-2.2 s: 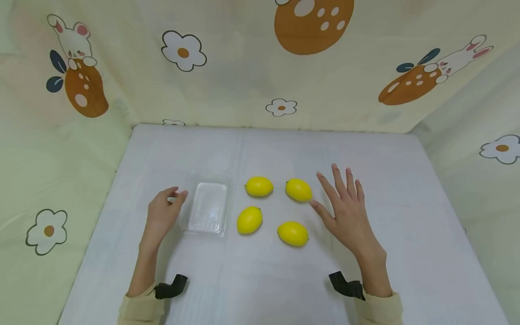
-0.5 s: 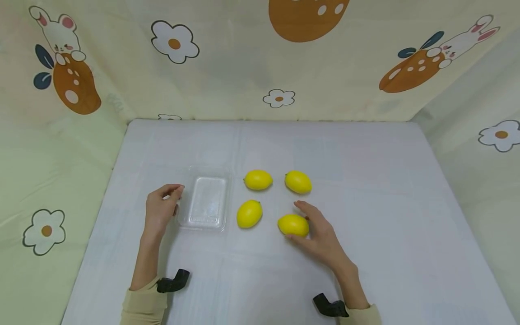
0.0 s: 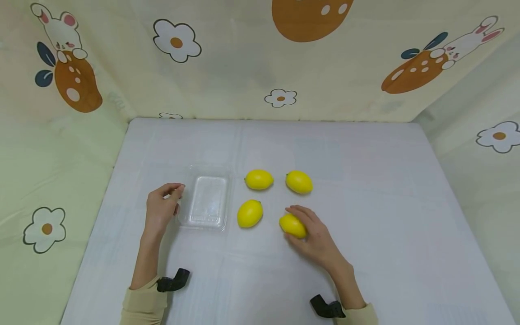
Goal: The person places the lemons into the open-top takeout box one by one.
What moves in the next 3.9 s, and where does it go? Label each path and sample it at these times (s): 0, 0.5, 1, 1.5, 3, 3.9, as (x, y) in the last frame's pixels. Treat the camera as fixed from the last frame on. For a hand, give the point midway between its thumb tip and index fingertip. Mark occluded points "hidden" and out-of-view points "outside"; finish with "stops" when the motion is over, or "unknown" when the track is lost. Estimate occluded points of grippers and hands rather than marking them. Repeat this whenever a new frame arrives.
yellow lemon: (293, 226) (293, 226) (295, 226) (292, 222) (226, 206) (208, 202)
right hand: (294, 221) (294, 223) (296, 223) (293, 220) (229, 207) (210, 201)

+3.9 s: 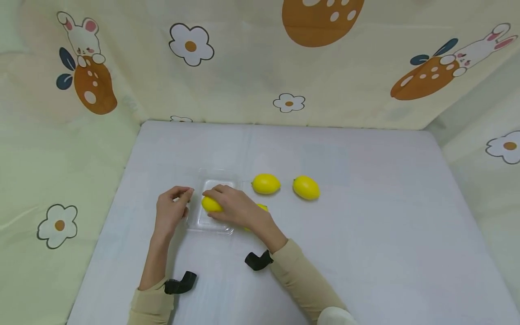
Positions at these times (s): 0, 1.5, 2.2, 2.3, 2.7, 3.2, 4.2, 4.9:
yellow lemon: (306, 188) (306, 188) (306, 188) (306, 188) (304, 187) (304, 187) (305, 190) (276, 189)
right hand: (217, 203) (231, 205) (293, 188) (297, 186) (304, 184) (306, 185) (307, 187) (278, 188)

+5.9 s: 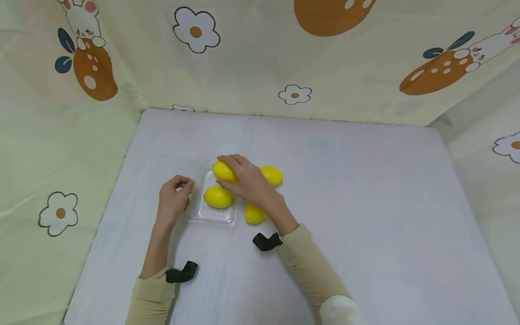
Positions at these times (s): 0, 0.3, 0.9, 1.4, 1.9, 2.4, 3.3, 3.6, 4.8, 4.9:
yellow lemon: (270, 176) (270, 176) (270, 176) (270, 176) (270, 176) (270, 176) (268, 176) (268, 176) (225, 208) (223, 209)
right hand: (228, 170) (225, 171) (222, 178) (222, 179) (240, 178) (273, 176) (271, 176) (271, 176) (230, 209) (227, 210)

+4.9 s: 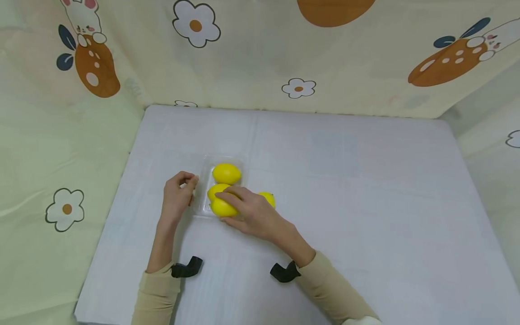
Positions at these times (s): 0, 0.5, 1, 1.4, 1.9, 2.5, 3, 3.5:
yellow lemon: (265, 201) (265, 201) (265, 201) (265, 201) (259, 203) (259, 205) (248, 182) (227, 177)
right hand: (230, 207) (225, 206) (243, 206) (262, 202) (262, 208) (266, 206) (258, 184) (236, 178)

